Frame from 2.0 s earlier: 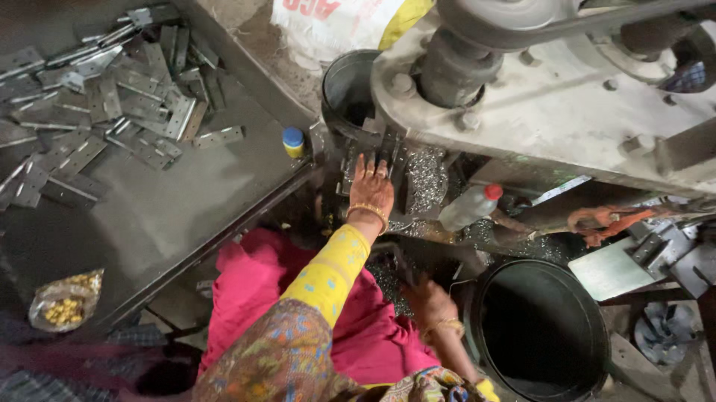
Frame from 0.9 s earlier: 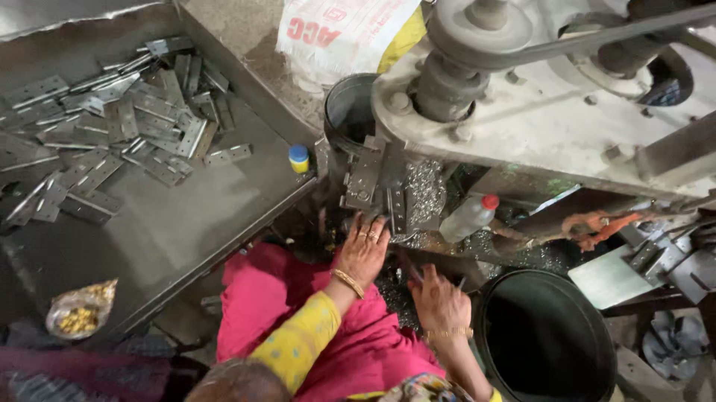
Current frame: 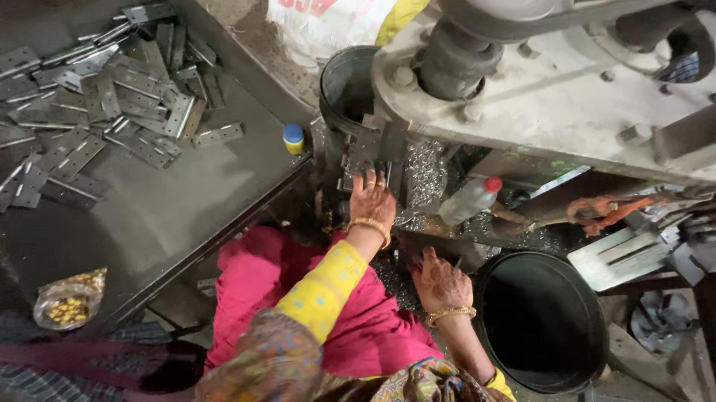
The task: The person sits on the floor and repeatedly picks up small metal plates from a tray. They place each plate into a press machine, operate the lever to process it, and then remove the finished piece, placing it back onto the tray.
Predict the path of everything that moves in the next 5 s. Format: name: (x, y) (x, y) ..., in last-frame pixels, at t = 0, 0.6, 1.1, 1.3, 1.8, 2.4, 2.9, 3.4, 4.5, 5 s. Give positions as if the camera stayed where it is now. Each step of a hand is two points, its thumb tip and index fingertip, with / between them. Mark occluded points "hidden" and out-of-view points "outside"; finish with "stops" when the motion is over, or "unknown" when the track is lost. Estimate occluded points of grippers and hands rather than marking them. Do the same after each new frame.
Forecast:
metal press lever: (411, 257) (408, 263) (404, 267) (404, 269) (402, 272) (392, 236) (397, 241) (412, 254) (416, 262) (412, 268)
steel hinge: (378, 179) (380, 167) (381, 150) (383, 150) (385, 147) (396, 148) stops
steel hinge: (217, 135) (217, 135) (217, 135) (217, 135) (217, 135) (204, 139) (216, 189) (274, 166) (383, 193) (385, 190)
left hand: (388, 199)/(382, 191) (385, 191)/(382, 180) (384, 190)/(381, 178) (383, 191)/(381, 178) (389, 194)/(387, 176) (216, 144)/(210, 132) (224, 193)/(223, 195) (274, 179)/(274, 161) (403, 213)/(390, 191) (397, 202)/(394, 183)
right hand: (414, 268)/(429, 256) (413, 290)/(427, 283) (409, 289)/(422, 284) (403, 294)/(411, 290) (406, 298)/(413, 296) (421, 243)/(426, 232) (417, 246)/(426, 241) (422, 265)/(433, 257) (418, 274)/(435, 256) (429, 292)/(437, 273)

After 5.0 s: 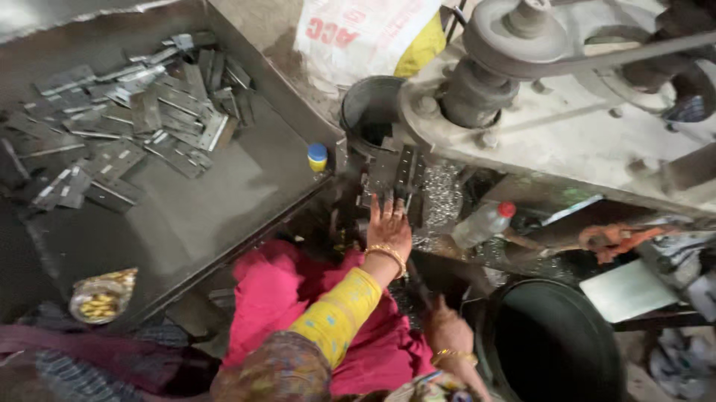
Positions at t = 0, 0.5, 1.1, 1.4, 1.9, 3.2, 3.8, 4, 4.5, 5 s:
steel hinge: (396, 205) (398, 195) (397, 177) (398, 176) (399, 170) (391, 198) (393, 191) (393, 185) (395, 192) (391, 174)
left hand: (406, 218)/(404, 200) (399, 217)/(398, 204) (398, 207)/(397, 193) (399, 203)/(401, 187) (398, 203)/(399, 185) (404, 221)/(395, 210) (396, 217)/(395, 205) (394, 215)/(393, 203) (393, 216)/(394, 204) (391, 206)/(389, 193)
right hand: (434, 309)/(442, 290) (419, 322)/(430, 307) (426, 320)/(437, 304) (419, 322)/(428, 314) (418, 313)/(429, 303) (416, 312)/(428, 298) (416, 312)/(421, 307) (420, 307)/(429, 301) (416, 303)/(427, 298) (409, 308)/(420, 304)

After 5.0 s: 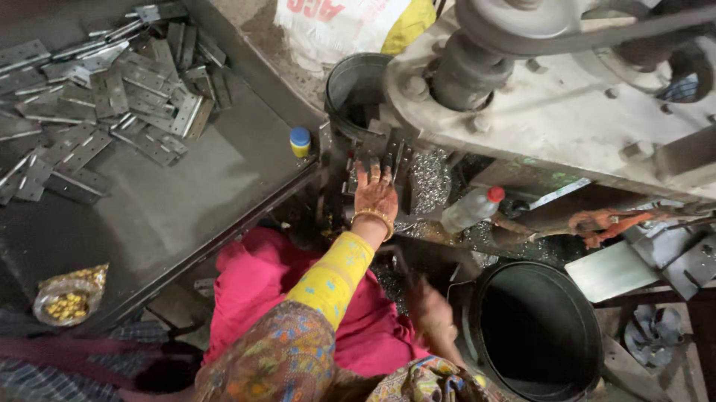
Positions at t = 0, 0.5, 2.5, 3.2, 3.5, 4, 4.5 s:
metal press lever: (404, 269) (400, 280) hidden (431, 267) (425, 258) (417, 261) (410, 273)
steel hinge: (389, 160) (392, 158) (410, 152) (410, 152) (410, 152) (410, 152) hidden
steel hinge: hidden hidden (108, 161) (398, 189) (400, 192) (395, 169) (399, 160)
left hand: (389, 193)/(387, 179) (394, 196)/(390, 181) (142, 174)/(120, 165) (397, 197)/(400, 186) (405, 208)/(400, 200) (399, 190)/(396, 183) (398, 188)/(398, 174)
right hand: (406, 295)/(418, 291) (402, 298)/(413, 290) (426, 239)/(433, 236) (438, 282)/(450, 266) (436, 280)/(446, 263) (430, 293)/(440, 293) (426, 291)/(427, 298)

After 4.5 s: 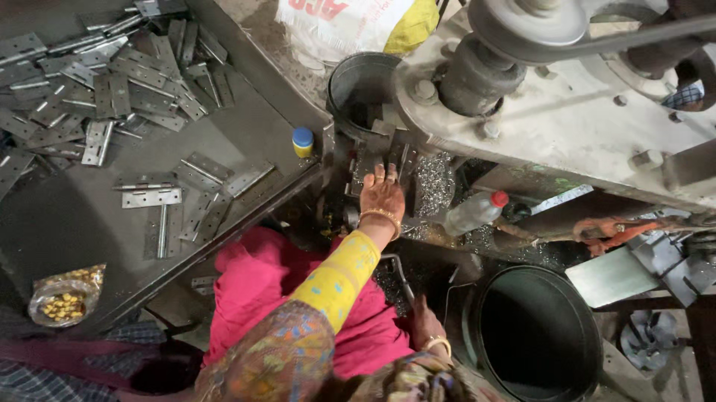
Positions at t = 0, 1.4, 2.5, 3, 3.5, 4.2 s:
metal press lever: (404, 280) (417, 257) (406, 280) (405, 275) (406, 274) (410, 283)
steel hinge: (394, 165) (389, 207) (392, 183) (391, 166) (390, 167) (396, 152)
left hand: (393, 194)/(393, 180) (393, 225)/(389, 214) (392, 206)/(390, 199) (390, 204)/(387, 193) (388, 204)/(385, 194) (262, 187)/(248, 171)
right hand: (420, 299)/(421, 306) (431, 273)/(437, 257) (408, 314)/(421, 300) stops

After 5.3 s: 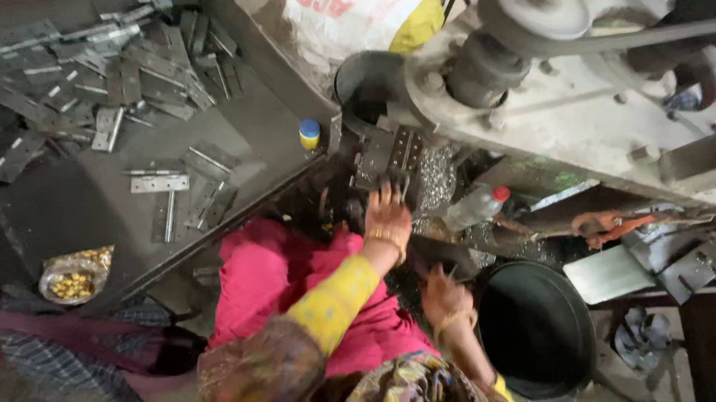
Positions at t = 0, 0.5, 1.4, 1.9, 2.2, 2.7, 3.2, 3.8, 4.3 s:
metal press lever: (418, 265) (406, 267) (401, 271) (398, 283) (409, 263) (412, 258) (398, 273) stops
steel hinge: (394, 185) (384, 181) (389, 164) (389, 156) (392, 187) (396, 179) (388, 180) (386, 172) (386, 163)
left hand: (401, 211)/(396, 198) (388, 201)/(384, 188) (390, 191)/(388, 179) (392, 189)/(391, 169) (388, 220)/(388, 196) (408, 191)/(403, 190) (392, 205)/(384, 197) (391, 205)/(390, 189) (385, 196)/(383, 185)
right hand: (422, 286)/(435, 279) (414, 291)/(424, 283) (410, 303)/(418, 289) (398, 313)/(415, 291) (419, 286)/(430, 269) (423, 275)/(432, 258) (410, 295)/(416, 282) (411, 311)/(415, 299) (411, 307)/(418, 284)

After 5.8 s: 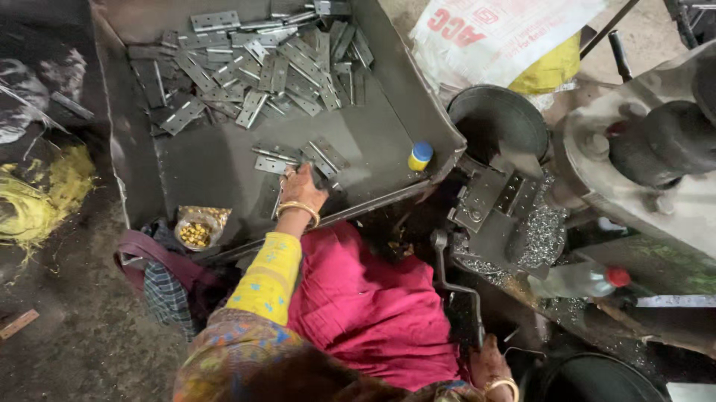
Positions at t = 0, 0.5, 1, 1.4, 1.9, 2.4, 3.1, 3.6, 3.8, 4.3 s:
metal press lever: (478, 315) (481, 307) (490, 313) (507, 304) (479, 312) (481, 310) (490, 298) (483, 303) (486, 304) (483, 299)
steel hinge: (310, 182) (365, 191) (520, 233) (526, 229) (524, 211) (536, 203) (541, 187) (539, 192) (541, 193) (545, 186)
left hand: (324, 193)/(308, 163) (353, 185)/(344, 168) (499, 252)/(498, 234) (506, 240)/(499, 222) (499, 232)/(496, 217) (499, 229)/(498, 215) (505, 221)/(503, 208) stops
right hand: (473, 344)/(489, 337) (478, 339)/(488, 327) (496, 347)/(512, 335) (512, 323)/(528, 310) (471, 346)/(489, 342) (478, 341)/(488, 335) (494, 338)/(509, 321) (486, 333)/(498, 326) (485, 336)/(500, 326) (487, 332)/(497, 320)

